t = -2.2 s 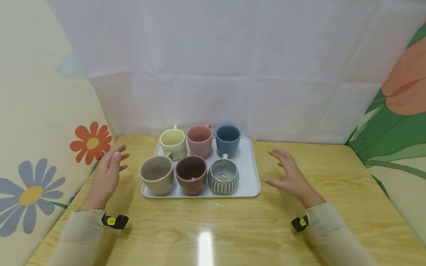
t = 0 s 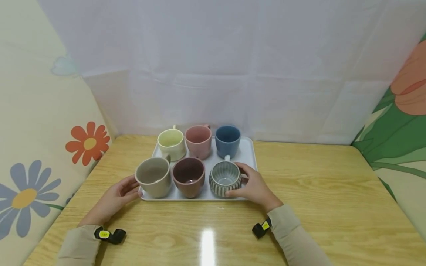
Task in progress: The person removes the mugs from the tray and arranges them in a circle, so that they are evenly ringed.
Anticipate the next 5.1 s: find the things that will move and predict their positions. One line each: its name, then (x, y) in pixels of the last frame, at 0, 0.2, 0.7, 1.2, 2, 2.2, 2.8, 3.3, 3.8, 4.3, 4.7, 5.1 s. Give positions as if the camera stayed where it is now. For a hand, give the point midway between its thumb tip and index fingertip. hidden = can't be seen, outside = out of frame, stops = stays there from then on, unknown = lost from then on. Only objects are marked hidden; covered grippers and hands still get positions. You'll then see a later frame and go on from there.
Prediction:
gray and white striped mug: (225, 179) (226, 177) (240, 166) (253, 159) (287, 149) (294, 149) (315, 148) (325, 149) (329, 150) stops
right hand: (214, 177) (217, 175) (231, 165) (245, 158) (277, 148) (283, 147) (304, 146) (313, 145) (318, 148) (318, 149) stops

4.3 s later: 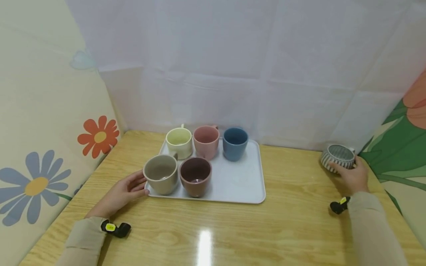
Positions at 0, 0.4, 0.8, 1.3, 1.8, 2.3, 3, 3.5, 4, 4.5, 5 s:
right hand: (324, 156) (327, 159) (326, 159) (321, 154) (267, 154) (225, 165) (194, 175) (189, 174) (187, 175) (187, 175) (191, 174)

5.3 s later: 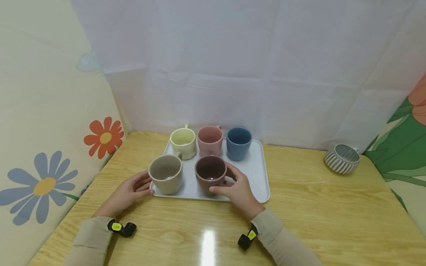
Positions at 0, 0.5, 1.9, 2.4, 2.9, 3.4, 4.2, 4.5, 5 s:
dark brown mug: (211, 174) (222, 171) (273, 152) (293, 148) (304, 151) (312, 154) (317, 154) stops
right hand: (201, 173) (212, 170) (262, 153) (280, 148) (292, 150) (301, 150) (304, 152) (306, 152) (311, 154)

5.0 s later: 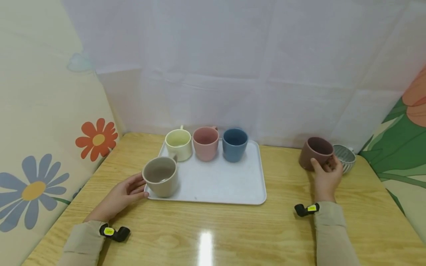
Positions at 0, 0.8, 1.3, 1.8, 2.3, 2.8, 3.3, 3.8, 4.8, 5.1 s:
beige-gray mug: (160, 177) (160, 177) (160, 177) (160, 177) (160, 177) (160, 177) (160, 176) (160, 177) (165, 177) (173, 178)
right hand: (307, 155) (303, 148) (270, 149) (221, 161) (183, 169) (162, 174) (155, 174) (154, 174) (157, 175) (165, 175)

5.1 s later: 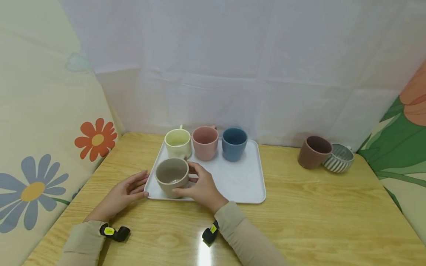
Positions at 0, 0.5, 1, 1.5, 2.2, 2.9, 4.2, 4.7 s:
beige-gray mug: (172, 177) (181, 176) (180, 176) (181, 176) (197, 175) (226, 164) (274, 155) (281, 158)
right hand: (165, 175) (175, 173) (171, 175) (170, 174) (186, 174) (216, 163) (264, 154) (271, 156)

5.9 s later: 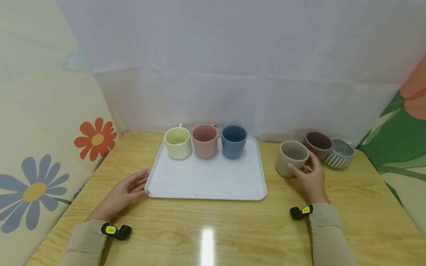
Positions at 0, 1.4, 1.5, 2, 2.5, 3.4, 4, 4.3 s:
right hand: (282, 156) (287, 159) (288, 159) (304, 149) (281, 146) (233, 143) (224, 138) (224, 138)

